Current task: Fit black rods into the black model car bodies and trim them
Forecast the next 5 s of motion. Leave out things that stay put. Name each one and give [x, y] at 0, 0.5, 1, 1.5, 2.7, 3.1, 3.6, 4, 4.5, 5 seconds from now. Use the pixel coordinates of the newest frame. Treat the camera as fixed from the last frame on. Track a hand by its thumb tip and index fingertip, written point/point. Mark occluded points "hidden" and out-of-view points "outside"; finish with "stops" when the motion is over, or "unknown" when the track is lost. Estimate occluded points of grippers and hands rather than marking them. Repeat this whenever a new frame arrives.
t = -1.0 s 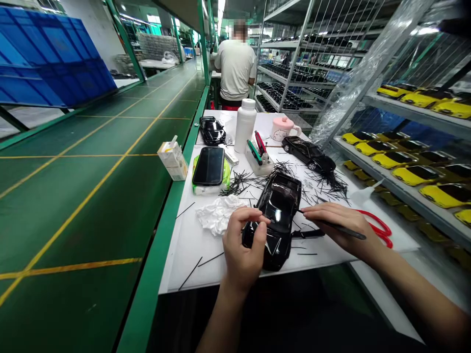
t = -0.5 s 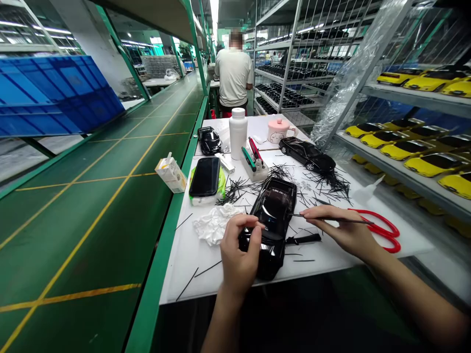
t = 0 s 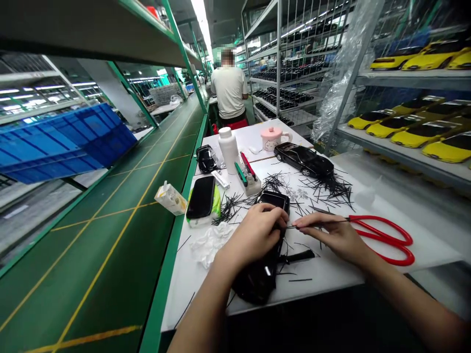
black tweezers: [318, 225] [329, 195] [320, 218] [320, 218] hidden hidden hidden hidden hidden hidden
tiny clear plastic part: hidden hidden hidden hidden [286, 214] [286, 217] [285, 217] [292, 207] [285, 212] [286, 224]
left hand: [273, 229]/[290, 226] [279, 224]/[286, 226] [278, 226]/[287, 221] [283, 222]/[281, 208] [286, 221]/[284, 211] [286, 221]/[284, 211] [286, 223]/[277, 213] [275, 232]/[276, 219] [278, 228]/[278, 225] [275, 229]/[276, 219]
right hand: [300, 230]/[296, 227] [321, 214]/[323, 220] [309, 192]/[312, 194] [299, 190]/[304, 188] [285, 216]/[293, 222] [283, 220]/[291, 223] [285, 219]/[292, 222] [291, 214]/[300, 219] [289, 222]/[286, 217] [290, 226]/[289, 230]

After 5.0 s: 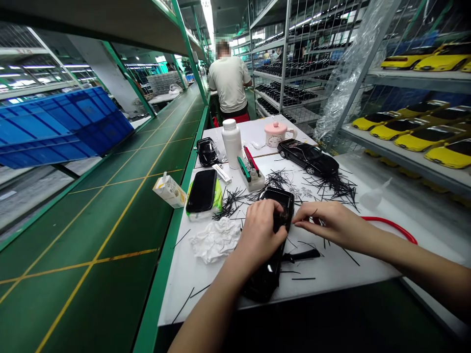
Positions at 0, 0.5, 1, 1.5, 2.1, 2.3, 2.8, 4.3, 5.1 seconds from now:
red-handled scissors: [372, 227] [372, 227] [372, 227] [372, 227] [372, 227] [372, 227] [372, 227] [387, 221] [343, 245]
tiny clear plastic part: [292, 222] [292, 233] [284, 238] [283, 240] [284, 241] [293, 242] [296, 230] [289, 218] [290, 220]
left hand: [281, 227]/[282, 216] [279, 227]/[281, 216] [267, 212]/[266, 200] [268, 210]/[267, 198] [274, 214]/[279, 208] [284, 228]/[293, 225] [295, 235]/[294, 231] [285, 221]/[271, 225] [285, 221]/[269, 225]
right hand: [297, 225]/[295, 228] [294, 235]/[295, 241] [289, 242]/[283, 244] [291, 245]/[283, 246] [291, 245]/[285, 248] [296, 244]/[293, 249] [301, 229]/[297, 234] [395, 236]/[389, 209] [346, 254]/[336, 230]

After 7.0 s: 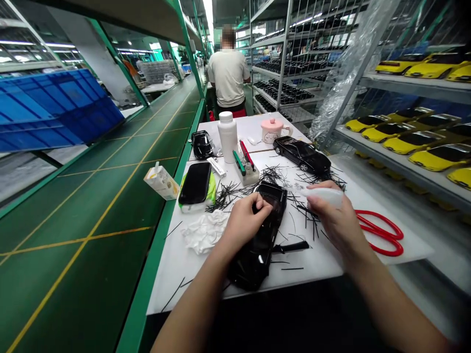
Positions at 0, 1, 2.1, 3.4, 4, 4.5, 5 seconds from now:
small translucent glue bottle: [324, 197] [299, 210] [299, 211] [345, 197] [338, 195] [353, 187] [358, 192]
tiny clear plastic part: [271, 206] [273, 207] [273, 207] [280, 210] [279, 211] [281, 210] [284, 211]
left hand: [269, 208]/[258, 212] [270, 208]/[259, 213] [270, 209]/[260, 213] [276, 211]/[264, 216] [274, 213]/[264, 218] [275, 212]/[265, 218] [276, 213]/[269, 219]
right hand: [307, 196]/[313, 194] [283, 205]/[286, 217] [283, 205]/[286, 217] [332, 219]/[334, 221] [346, 197]/[335, 191] [346, 190]/[338, 186] [352, 202]/[351, 201]

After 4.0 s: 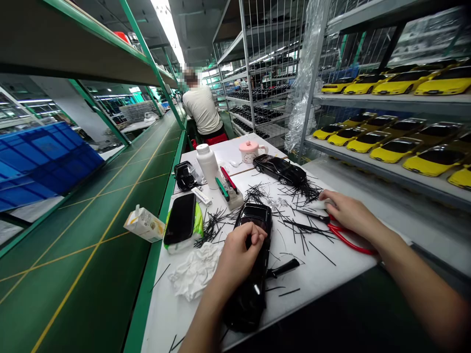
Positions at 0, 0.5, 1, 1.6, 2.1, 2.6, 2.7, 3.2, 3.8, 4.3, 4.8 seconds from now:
black tweezers: [307, 227] [307, 227] [307, 227] [323, 217] [307, 224] [303, 234] [300, 238] [296, 236] stops
small translucent glue bottle: [319, 205] [329, 195] [333, 200] stops
tiny clear plastic part: [265, 235] [266, 235] [269, 235] [267, 236] [270, 236] [272, 254] [270, 259] [269, 256] [271, 252] hidden hidden
left hand: [261, 238]/[251, 247] [262, 237]/[252, 246] [263, 238]/[256, 247] [265, 238]/[257, 247] [265, 240]/[257, 247] [253, 237]/[248, 241] stops
right hand: [326, 205]/[317, 200] [324, 199]/[318, 196] [331, 210]/[331, 209] [303, 226]/[302, 222] [286, 234]/[285, 230] [287, 243]/[288, 243] [286, 246]/[287, 247] [281, 248]/[283, 249] [279, 247]/[281, 246] stops

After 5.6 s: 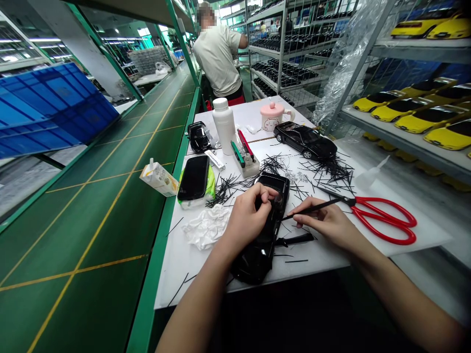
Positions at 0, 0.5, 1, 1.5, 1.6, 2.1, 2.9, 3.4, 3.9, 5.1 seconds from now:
black tweezers: [311, 209] [308, 207] [298, 208] [306, 207] [306, 206] [288, 203] [301, 199] [343, 181] [313, 212] [313, 212]
left hand: [266, 203]/[263, 206] [266, 203]/[264, 205] [267, 203]/[264, 205] [268, 205]/[266, 207] [268, 205]/[266, 207] [269, 206]/[266, 207] [269, 205]/[266, 208] [266, 204]/[264, 206] [263, 206]/[265, 206] [267, 206]/[275, 204]
right hand: [292, 216]/[292, 216] [289, 216]/[288, 217] [285, 218]/[285, 221] [289, 217]/[288, 219] [289, 216]/[288, 218] [280, 215]/[280, 216] [286, 212]/[287, 213] [315, 194]/[321, 197] [267, 166]/[267, 161] [311, 180]/[321, 188]

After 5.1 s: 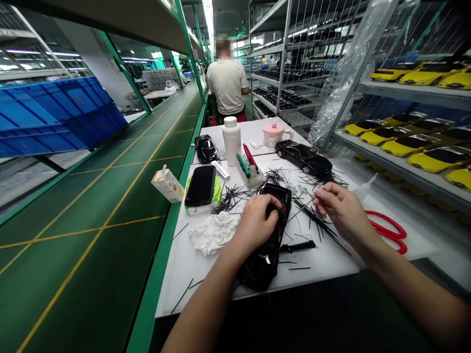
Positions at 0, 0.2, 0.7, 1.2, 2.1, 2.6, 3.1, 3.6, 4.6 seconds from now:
black model car: [264, 237] [264, 237] [264, 237] [264, 237] [261, 225] [257, 225] [257, 234] [291, 237] [264, 160]
thin small applicator stick: [308, 203] [299, 213] [295, 215] [295, 216] hidden hidden hidden hidden hidden
left hand: [273, 213]/[281, 211] [274, 212]/[281, 210] [274, 212]/[282, 211] [274, 212]/[282, 211] [302, 262]/[295, 212] [291, 240]/[279, 204] [251, 284]/[240, 245] [333, 297]/[299, 247] [238, 236]/[235, 227]
right hand: [313, 190]/[322, 197] [305, 201]/[315, 209] [300, 204]/[307, 213] [299, 205]/[306, 213] [248, 163]/[253, 162] [305, 243]/[293, 242] [305, 278]/[273, 252] [319, 252]/[308, 247] [274, 154]/[270, 157]

